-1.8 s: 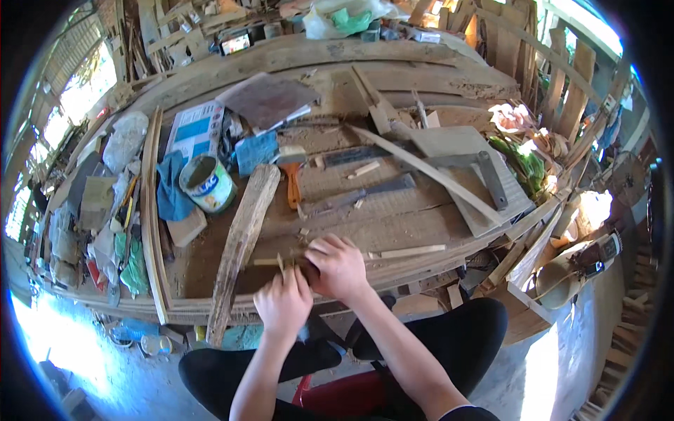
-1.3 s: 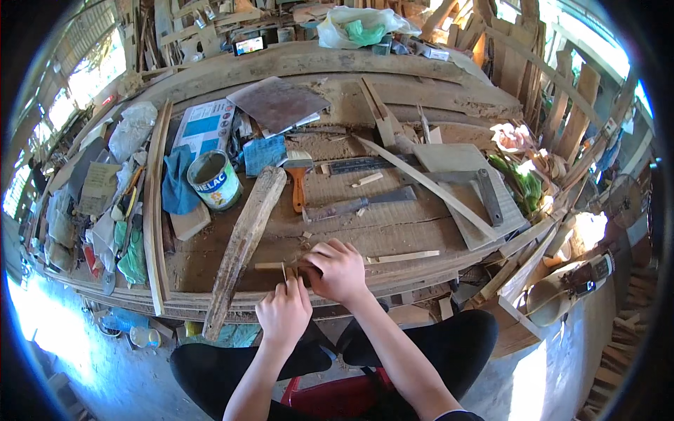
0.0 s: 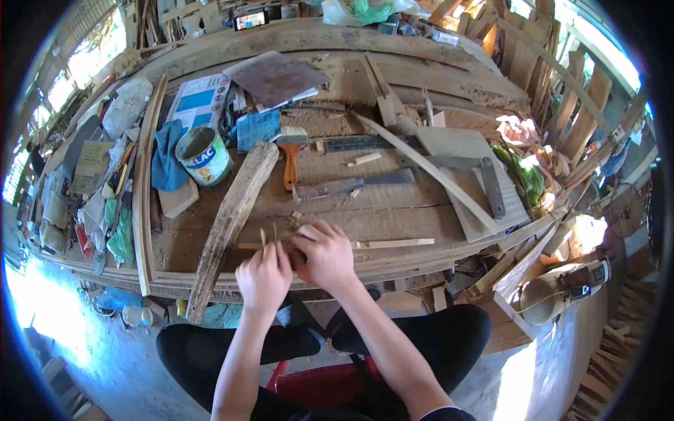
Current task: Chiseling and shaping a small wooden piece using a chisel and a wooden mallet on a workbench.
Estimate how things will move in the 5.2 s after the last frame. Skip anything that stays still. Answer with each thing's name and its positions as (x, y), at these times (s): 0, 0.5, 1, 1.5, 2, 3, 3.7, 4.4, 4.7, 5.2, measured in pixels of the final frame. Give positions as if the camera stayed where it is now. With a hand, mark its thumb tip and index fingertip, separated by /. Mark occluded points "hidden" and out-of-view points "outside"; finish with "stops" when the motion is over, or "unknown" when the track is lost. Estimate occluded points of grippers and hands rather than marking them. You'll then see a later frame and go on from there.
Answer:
thin notched pale wooden strip: (355, 244) (357, 247) (358, 253) (389, 269) (380, 343) (402, 322) (273, 246) (325, 273) (330, 285) (355, 286)
small flat metal blade tool: (263, 240) (273, 255) (265, 239) (272, 189) (273, 199) stops
left hand: (280, 248)/(274, 257) (283, 257)/(279, 270) (278, 255)/(272, 261) (288, 269)/(269, 236) (300, 361)/(295, 349) (328, 346)/(318, 340) (277, 321)/(294, 351) (310, 358)/(315, 387) (312, 365)/(321, 389) (321, 362)/(331, 384)
right hand: (296, 251)/(296, 247) (298, 246)/(294, 240) (292, 246)/(295, 238) (319, 271)/(321, 270) (459, 341)/(452, 343) (412, 319)/(411, 318) (347, 317)/(349, 315) (330, 300)/(320, 293) (327, 307)/(320, 302) (350, 309)/(342, 300)

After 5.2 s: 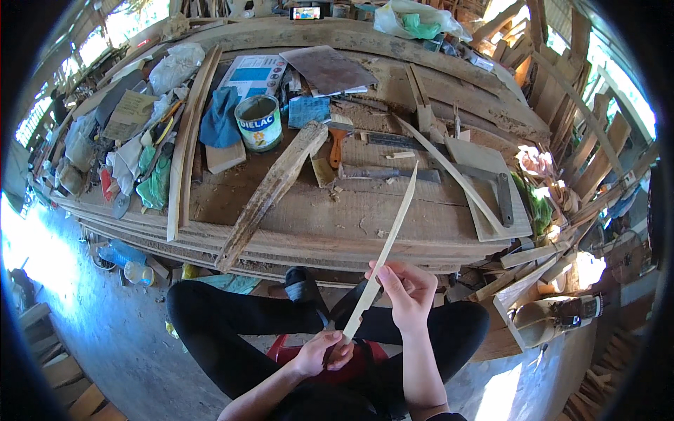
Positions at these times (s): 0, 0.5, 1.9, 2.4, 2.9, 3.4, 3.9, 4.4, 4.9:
thin notched pale wooden strip: (383, 256) (403, 264) (389, 277) (361, 255) (372, 260) (385, 266) (409, 283) (322, 224) (297, 212)
left hand: (336, 329)/(339, 354) (346, 332)/(349, 355) (338, 338)/(354, 361) (316, 331)/(336, 344) (324, 333)/(342, 341) (334, 332)/(335, 329) (345, 342)/(339, 333) (305, 305)/(307, 297) (304, 297)/(308, 289)
right hand: (381, 270)/(374, 263) (399, 271)/(393, 272) (376, 295)/(378, 285) (356, 281)/(357, 265) (366, 283)/(367, 266) (373, 277)/(375, 269) (378, 274)/(385, 272) (370, 171)/(376, 158) (332, 173)/(336, 181)

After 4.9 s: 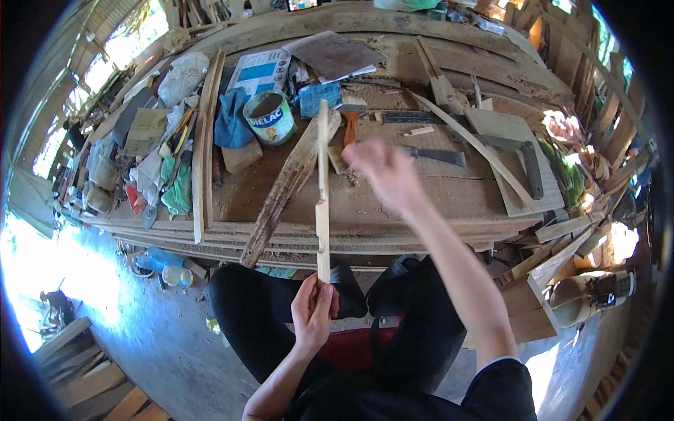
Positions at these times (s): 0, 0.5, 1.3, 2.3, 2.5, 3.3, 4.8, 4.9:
thin notched pale wooden strip: (323, 200) (439, 182) (417, 199) (384, 201) (375, 195) (345, 190) (353, 207) (355, 207)
long wide chisel with wooden handle: (413, 154) (407, 150) (390, 290) (373, 290) (373, 287) (359, 282) (346, 292) (347, 292)
left hand: (335, 285)/(339, 276) (392, 151)/(387, 133) (386, 335)/(387, 314) (380, 322)/(377, 307) (385, 316)/(379, 302) (376, 311)/(367, 293) (349, 316)/(351, 305) (349, 316)/(352, 305)
right hand: (353, 158)/(360, 165) (448, 200)/(424, 202) (425, 238)/(423, 225) (393, 236)/(395, 212) (389, 228)/(391, 207) (356, 232)/(353, 214) (373, 240)/(360, 221) (370, 238)/(361, 223)

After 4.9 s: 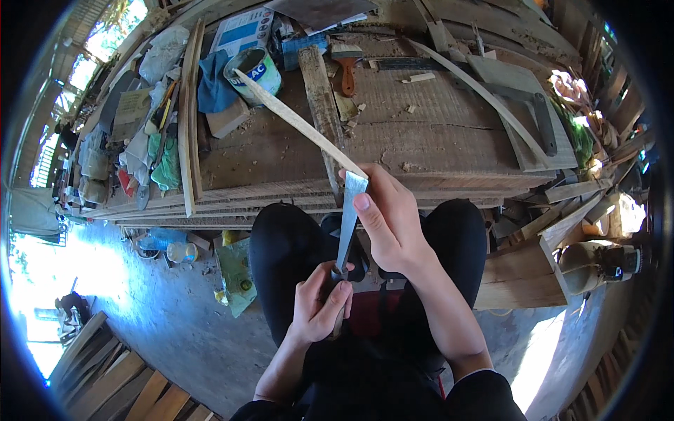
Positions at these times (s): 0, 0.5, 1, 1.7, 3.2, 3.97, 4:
thin notched pale wooden strip: (342, 160) (345, 156) (344, 138) (353, 144) (389, 153) (357, 152) (357, 153)
long wide chisel with wooden handle: (342, 256) (336, 258) (354, 240) (342, 251) (289, 241) (332, 247) (335, 250)
left hand: (346, 282)/(349, 269) (341, 281)/(345, 271) (366, 262)/(360, 251) (349, 279)/(343, 272) (290, 255)/(312, 252) (336, 269)/(339, 259) (339, 272)/(341, 261)
right hand: (361, 194)/(352, 178) (357, 191)/(367, 194) (359, 178)/(357, 186) (363, 184)/(364, 186) (389, 173)/(379, 203) (387, 176)/(359, 207) (386, 176)/(357, 203)

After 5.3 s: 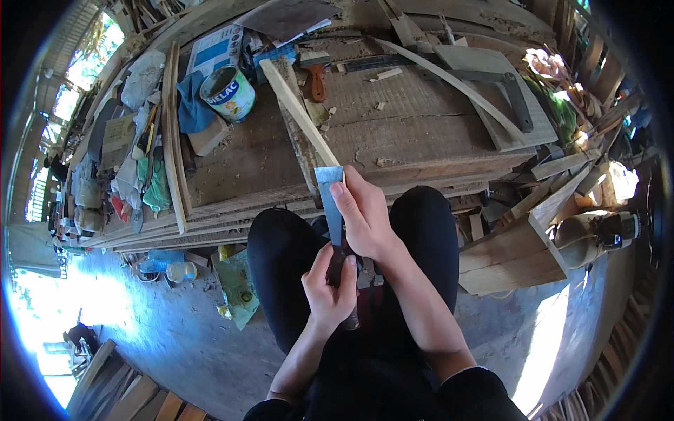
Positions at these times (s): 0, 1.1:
thin notched pale wooden strip: (321, 145) (299, 160)
long wide chisel with wooden handle: (338, 244) (289, 264)
left hand: (350, 260)/(346, 245) (295, 276)/(303, 268)
right hand: (335, 184)/(340, 195) (306, 202)/(327, 195)

